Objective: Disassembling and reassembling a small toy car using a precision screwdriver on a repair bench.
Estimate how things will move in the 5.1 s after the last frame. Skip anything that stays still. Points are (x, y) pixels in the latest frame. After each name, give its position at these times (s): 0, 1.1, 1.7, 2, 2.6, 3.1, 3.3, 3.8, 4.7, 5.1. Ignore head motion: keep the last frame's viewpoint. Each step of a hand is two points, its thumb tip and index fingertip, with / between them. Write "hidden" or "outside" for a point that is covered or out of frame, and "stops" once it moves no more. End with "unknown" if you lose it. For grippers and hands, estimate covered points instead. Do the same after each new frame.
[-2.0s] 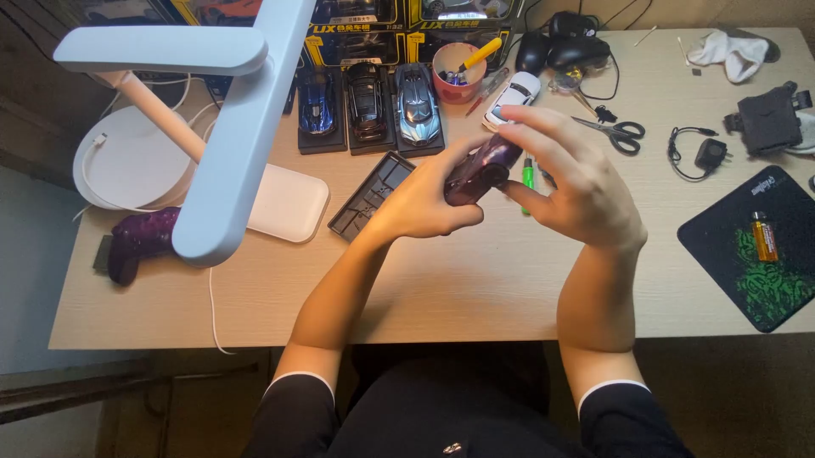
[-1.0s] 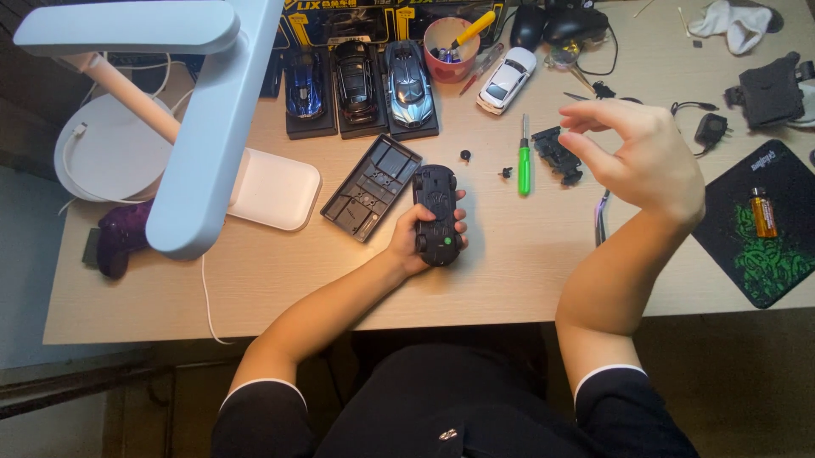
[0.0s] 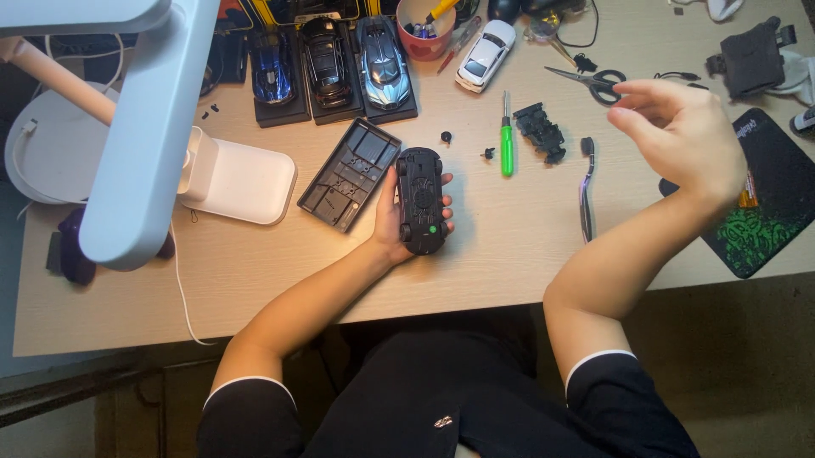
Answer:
dark toy car with black underside: (420, 201) (439, 183) (439, 195) (438, 196) (439, 192) (439, 193) (439, 193) (424, 199) stops
left hand: (392, 167)/(451, 178) (424, 174)/(463, 186) (424, 173)/(467, 186) (425, 173)/(466, 185) (426, 173)/(466, 184) (427, 173)/(467, 185) (425, 173)/(467, 185) (398, 166)/(447, 181) (400, 166)/(456, 177) (405, 164)/(455, 181)
right hand: (616, 113)/(613, 91) (337, 201)/(341, 201) (336, 216)/(339, 217) (341, 218)/(343, 219) (353, 227)/(352, 230) (350, 225)/(346, 228) (344, 223)/(336, 223) (424, 148)/(415, 137) (450, 144)/(453, 111) (435, 147)/(438, 113)

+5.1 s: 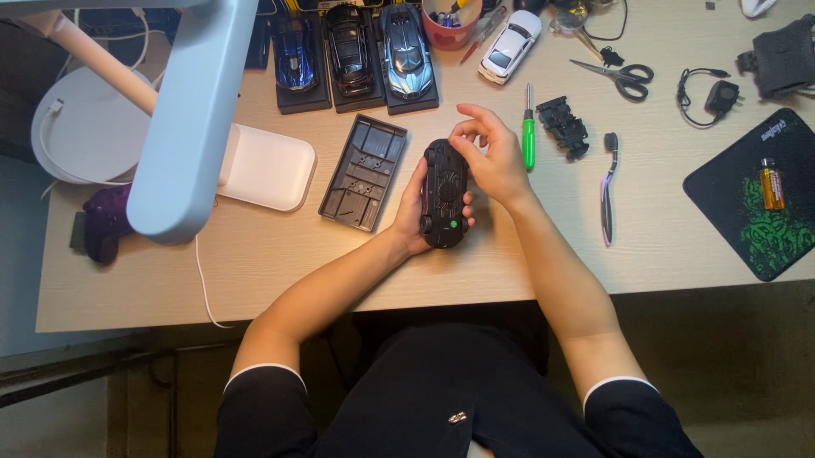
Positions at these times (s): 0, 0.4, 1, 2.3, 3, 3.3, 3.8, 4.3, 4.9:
black rectangular plastic display base: (363, 173) (363, 173) (363, 173) (364, 167) (368, 175) (370, 176) (371, 177) (369, 177) (331, 204)
right hand: (454, 140)/(459, 106) (450, 141)/(455, 111) (450, 140)/(453, 120) (356, 218)/(359, 224) (374, 234)/(366, 225) (375, 230)/(368, 222) (368, 226)/(365, 221) (364, 227)/(364, 222) (359, 215)/(359, 215)

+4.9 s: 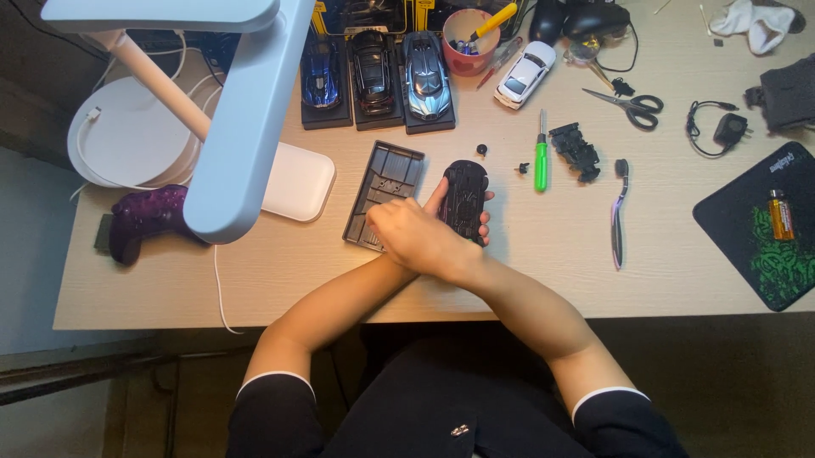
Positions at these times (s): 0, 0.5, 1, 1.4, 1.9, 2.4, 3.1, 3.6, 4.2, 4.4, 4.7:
dark toy car with black underside: (463, 202) (452, 207) (420, 180) (401, 170) (398, 169) (395, 168) stops
left hand: (442, 180)/(486, 197) (430, 173)/(475, 191) (404, 165)/(445, 152) (382, 152)/(422, 139) (381, 152)/(416, 141) (377, 150)/(413, 142) (365, 150)/(411, 139) stops
right hand: (377, 227)/(377, 227) (458, 170)/(455, 164) (449, 190)/(448, 189) (425, 206)/(426, 205) (425, 204)/(427, 204) (419, 203)/(420, 201) (407, 208)/(403, 202) (408, 210)/(406, 197) (411, 207)/(412, 203) stops

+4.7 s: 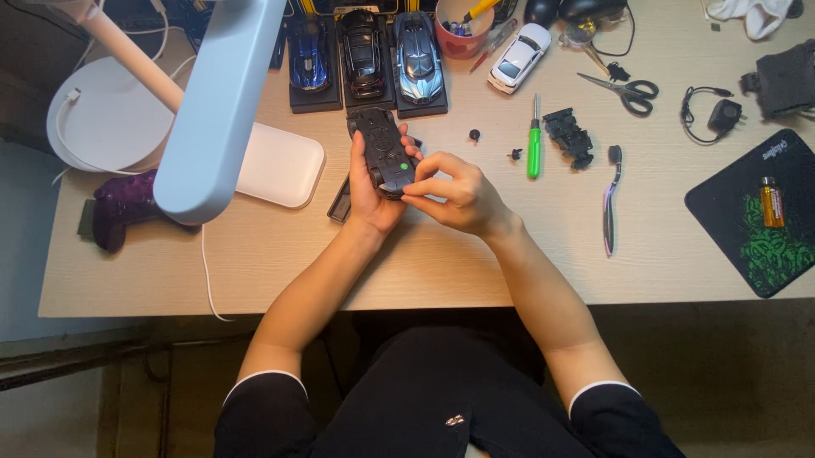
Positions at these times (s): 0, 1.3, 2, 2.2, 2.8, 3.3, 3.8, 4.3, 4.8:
dark toy car with black underside: (382, 154) (444, 201) stops
green-handled screwdriver: (534, 142) (532, 139) (566, 61) (498, 100) (488, 111) (487, 115) (495, 130) (493, 131) (490, 125)
left hand: (358, 133)/(404, 126) (439, 184)/(471, 182) (441, 184)/(467, 182) (439, 187)/(463, 180) (438, 188)/(462, 181) (438, 189)/(462, 181) (447, 201)/(465, 204) stops
right hand: (405, 192)/(407, 190) (529, 169)/(544, 161) (582, 63)/(582, 49) (516, 89)/(522, 68) (497, 103)/(500, 89) (494, 109)/(497, 95) (494, 99)/(521, 118) (485, 116)/(522, 122) (482, 123)/(507, 100)

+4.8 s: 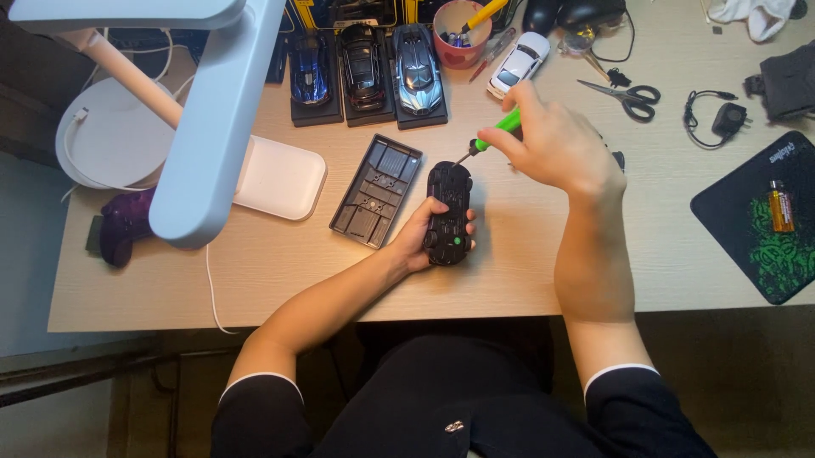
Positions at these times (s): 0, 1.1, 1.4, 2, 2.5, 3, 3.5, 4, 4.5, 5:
right hand: (483, 134)/(508, 110) (488, 121)/(515, 116) (495, 123)/(524, 123) (492, 134)/(499, 120) (493, 127)/(526, 126) (496, 141)/(509, 116) (486, 144)/(497, 119) (490, 149)/(501, 119) (494, 146)/(503, 122) (490, 137)/(507, 126)

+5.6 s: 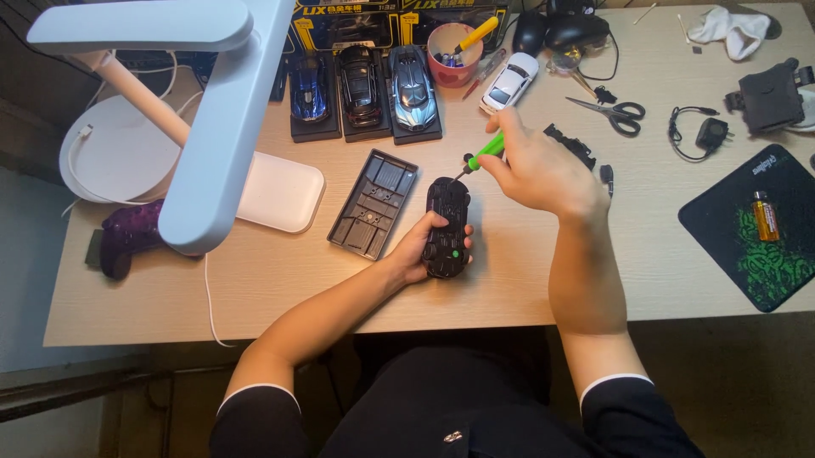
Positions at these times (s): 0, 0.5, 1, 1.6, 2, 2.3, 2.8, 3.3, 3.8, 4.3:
right hand: (487, 159)/(494, 136) (483, 154)/(500, 143) (477, 154)/(501, 142) (477, 148)/(515, 151) (478, 150)/(506, 139) (490, 153)/(515, 145) (482, 162)/(498, 133) (485, 152)/(514, 148) (478, 150)/(502, 141) (481, 153)/(494, 140)

